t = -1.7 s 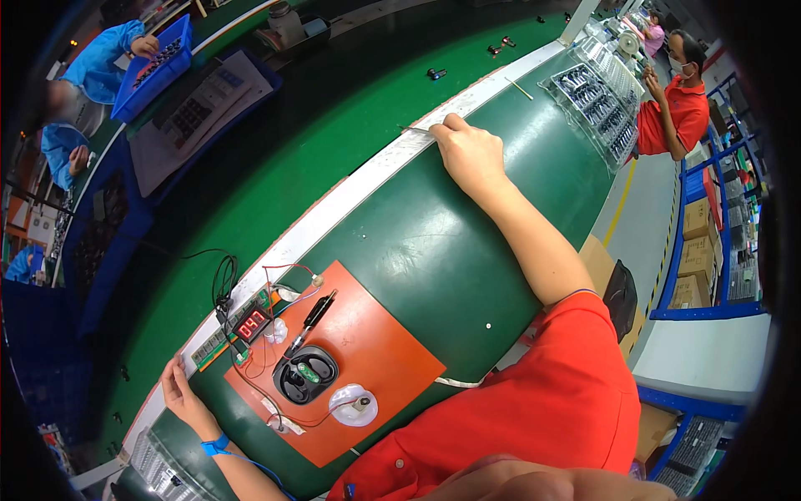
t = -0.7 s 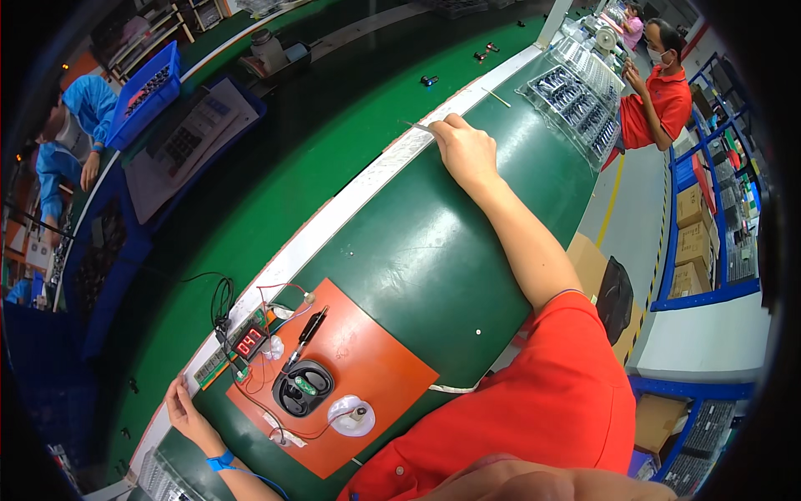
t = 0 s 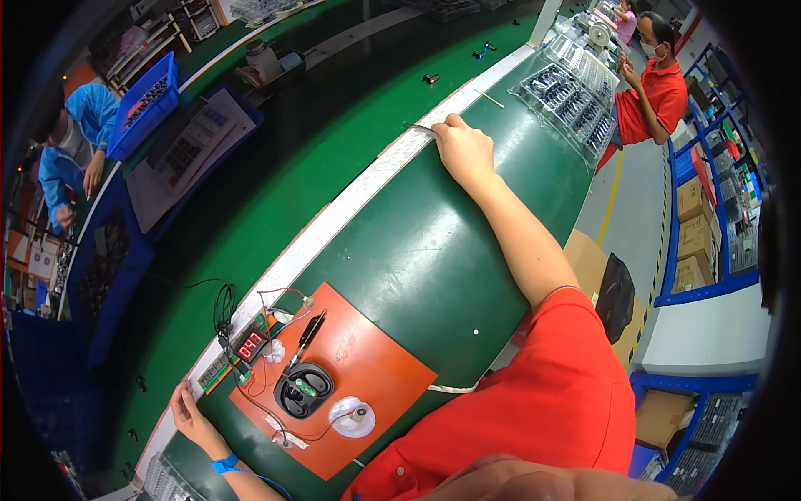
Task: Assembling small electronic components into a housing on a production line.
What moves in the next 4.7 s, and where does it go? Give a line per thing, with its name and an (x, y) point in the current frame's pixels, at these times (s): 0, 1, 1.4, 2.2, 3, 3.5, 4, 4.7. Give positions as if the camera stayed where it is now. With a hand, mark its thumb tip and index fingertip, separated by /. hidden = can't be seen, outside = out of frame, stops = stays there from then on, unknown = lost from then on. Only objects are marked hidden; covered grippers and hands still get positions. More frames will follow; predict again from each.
metal tweezers: (425, 128) (410, 137) (372, 232) (378, 232) (373, 240) (372, 238) (377, 225) (330, 173)
left hand: (181, 391)/(183, 382) (182, 393)/(182, 384) (187, 391)/(186, 383) (159, 354)/(149, 341) (211, 388)/(199, 373) (349, 256)/(346, 249) (337, 247)/(335, 250) (189, 404)/(171, 391)
right hand: (437, 135)/(436, 131) (431, 144)/(425, 138) (399, 224)/(387, 220) (407, 222)/(392, 220) (403, 229)/(387, 227) (405, 229)/(391, 225) (410, 216)/(399, 212) (359, 174)/(349, 169)

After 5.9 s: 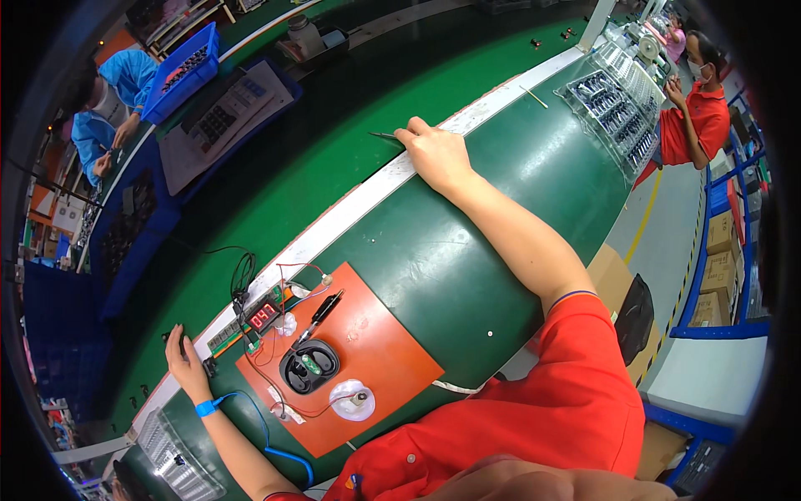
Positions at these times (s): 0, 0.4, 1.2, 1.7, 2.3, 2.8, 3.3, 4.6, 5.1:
metal tweezers: (390, 137) (399, 215) (413, 200) (425, 219) stops
black earbud with green circuit board: (310, 364) (310, 364) (310, 364) (307, 371) (324, 389) (346, 414) (312, 330) (243, 310) (243, 310)
black earbud with green circuit board: (166, 337) (172, 339) (184, 343) (262, 371) (277, 381) (287, 389) (305, 377) (300, 382) (342, 412)
black earbud with green circuit board: (144, 390) (144, 390) (144, 390) (144, 390) (144, 390) (144, 390) (144, 390) (144, 390) (171, 364)
left hand: (184, 338)/(178, 326) (177, 332)/(167, 318) (191, 339)/(184, 329) (275, 362)/(274, 341) (290, 365)/(291, 353) (299, 367)/(298, 354) (310, 350)/(312, 338) (172, 348)/(164, 329) (179, 340)/(174, 329)
right hand: (415, 145)/(409, 139) (430, 209)/(418, 202) (436, 204)/(429, 195) (336, 364)/(313, 340) (359, 366)/(347, 357) (386, 376)/(375, 375) (348, 286)/(338, 274) (337, 358)/(314, 343) (383, 376)/(368, 374)

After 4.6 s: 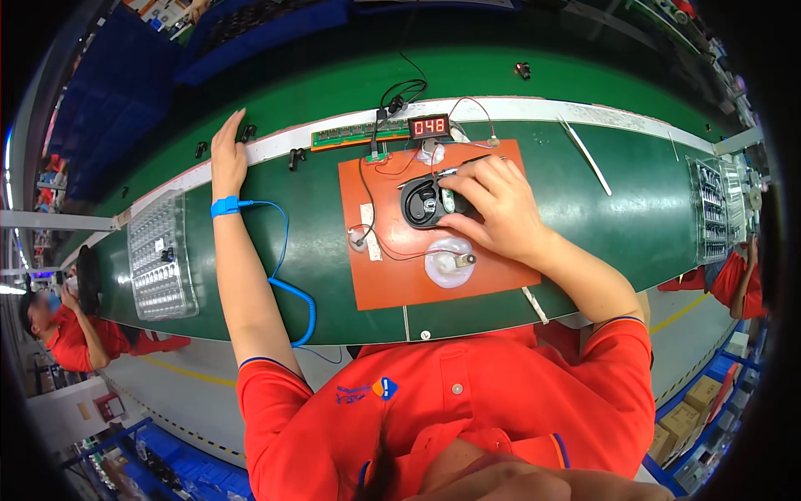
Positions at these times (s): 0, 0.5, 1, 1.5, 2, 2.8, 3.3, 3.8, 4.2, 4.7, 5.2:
black earbud with green circuit board: (297, 158) (297, 158) (297, 158) (297, 158) (297, 158) (297, 158) (290, 164) (285, 170) (282, 174) (326, 184) (449, 193)
black earbud with green circuit board: (448, 200) (460, 259) (456, 260) (529, 165) (584, 79) stops
black earbud with green circuit board: (248, 132) (263, 119) (451, 185) (448, 194) (454, 201) (466, 257) (526, 78) (506, 93) stops
black earbud with green circuit board: (200, 149) (200, 149) (200, 149) (225, 127) (249, 109) (453, 192) (453, 192) (447, 196) (469, 221) (470, 255) (490, 205)
left hand: (237, 138)/(243, 114) (264, 124)/(267, 111) (456, 187)/(444, 172) (220, 136)/(218, 122) (261, 110)/(255, 103) (390, 129)/(377, 129) (305, 169)/(302, 151) (290, 166)/(291, 151) (290, 177)/(283, 163) (328, 167)/(322, 162) (457, 168)/(440, 167)
right hand: (452, 215)/(448, 185) (484, 258)/(479, 245) (483, 253)/(478, 243) (502, 68)/(506, 57) (446, 219)/(444, 186) (485, 257)/(478, 249) (517, 86)/(517, 76) (454, 210)/(451, 179) (474, 226)/(471, 213) (487, 257)/(480, 247) (495, 201)/(494, 189)

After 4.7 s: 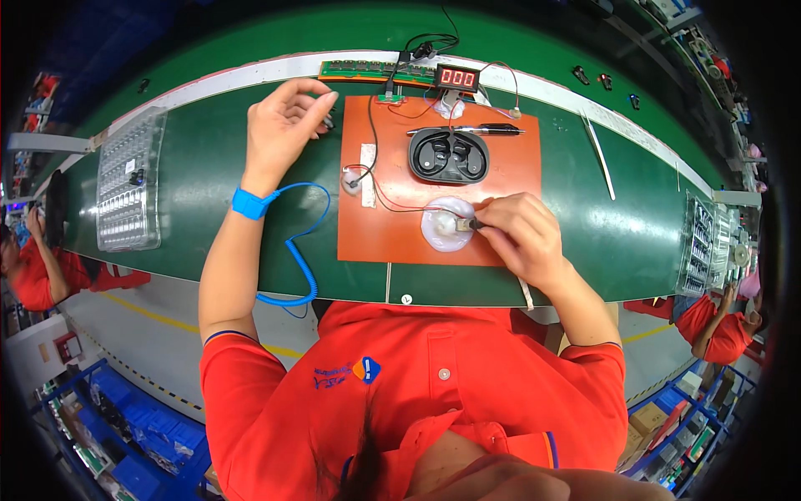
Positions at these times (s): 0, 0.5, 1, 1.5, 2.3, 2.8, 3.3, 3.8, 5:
black earbud with green circuit board: (325, 121) (455, 158) (466, 160) (460, 173) (480, 188) (466, 224) (558, 139) (618, 79) (618, 79)
black earbud with green circuit board: (473, 224) (505, 175) (569, 68) (634, 95) stops
black earbud with green circuit board: (143, 85) (143, 85) (143, 85) (258, 87) (456, 139) (457, 167) (437, 159) (456, 164) (578, 77)
left hand: (337, 99)/(330, 94) (480, 130)/(461, 126) (191, 65)/(185, 45) (164, 77)/(169, 66) (465, 136)/(455, 132) (472, 141)/(458, 133) (250, 42)/(250, 43) (268, 35)/(268, 37) (278, 40)/(279, 42)
right hand: (487, 231)/(485, 217) (508, 175)/(511, 162) (553, 64)/(560, 53) (465, 189)/(468, 150) (480, 202)/(486, 178) (481, 228)/(480, 219) (555, 65)/(564, 55) (462, 175)/(467, 140) (565, 80)/(575, 73)

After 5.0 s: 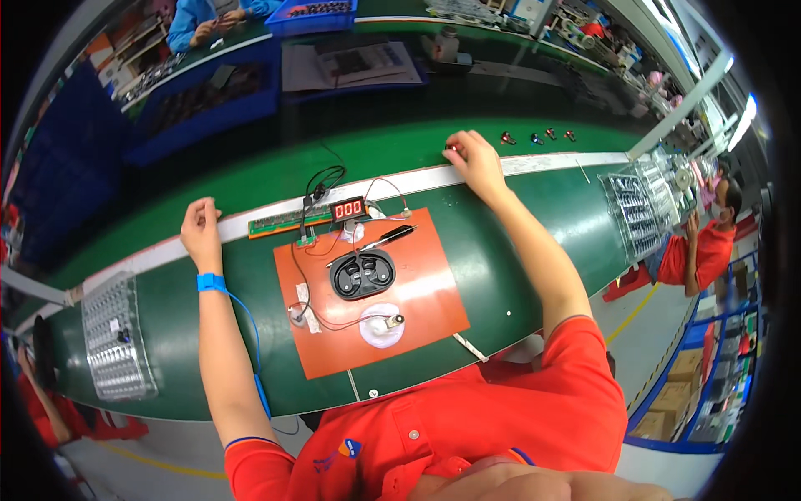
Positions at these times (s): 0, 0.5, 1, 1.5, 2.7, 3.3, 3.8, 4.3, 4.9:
metal tweezers: hidden (486, 190) (457, 168) (469, 165) (488, 166) (501, 159) (509, 163) (514, 162) (524, 161)
black earbud with green circuit board: (452, 148) (470, 136) stops
left hand: (209, 201)/(209, 202) (207, 206)/(209, 207) (203, 216)/(206, 215) (201, 217)/(204, 215) unknown
right hand: (443, 156)/(449, 145) (490, 197)/(497, 191) (484, 179)/(470, 162) (491, 177)/(480, 164) (505, 176)/(499, 168) (516, 170)/(510, 160) (524, 174)/(519, 167) (529, 175)/(523, 166) (537, 174)/(532, 167)

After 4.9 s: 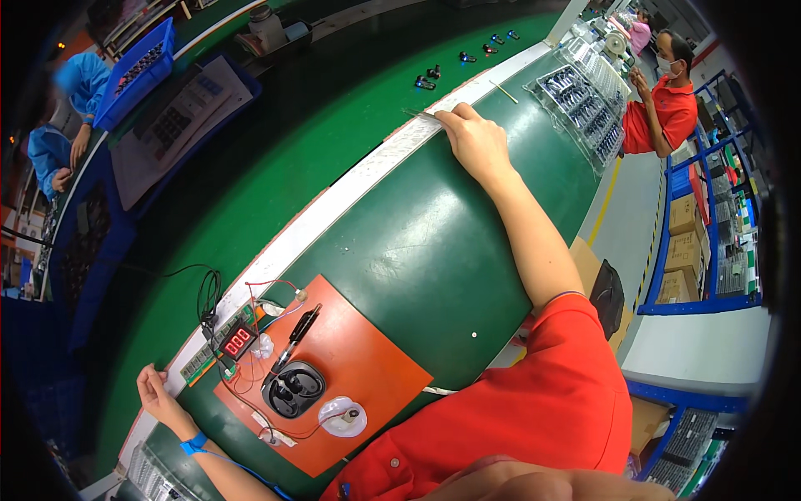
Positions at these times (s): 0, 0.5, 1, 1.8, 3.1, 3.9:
metal tweezers: (428, 115) (439, 109) (445, 103) (462, 97) (384, 218) (355, 266)
left hand: (148, 369)/(151, 364) (148, 369)/(150, 364) (147, 368)/(150, 364) (147, 367)/(149, 362) (153, 361)/(157, 358) (158, 345)/(164, 347)
right hand: (451, 125)/(441, 118) (464, 121)/(450, 110) (466, 115)/(454, 105) (475, 107)/(469, 100) (414, 214)/(402, 208) (364, 266)/(338, 220)

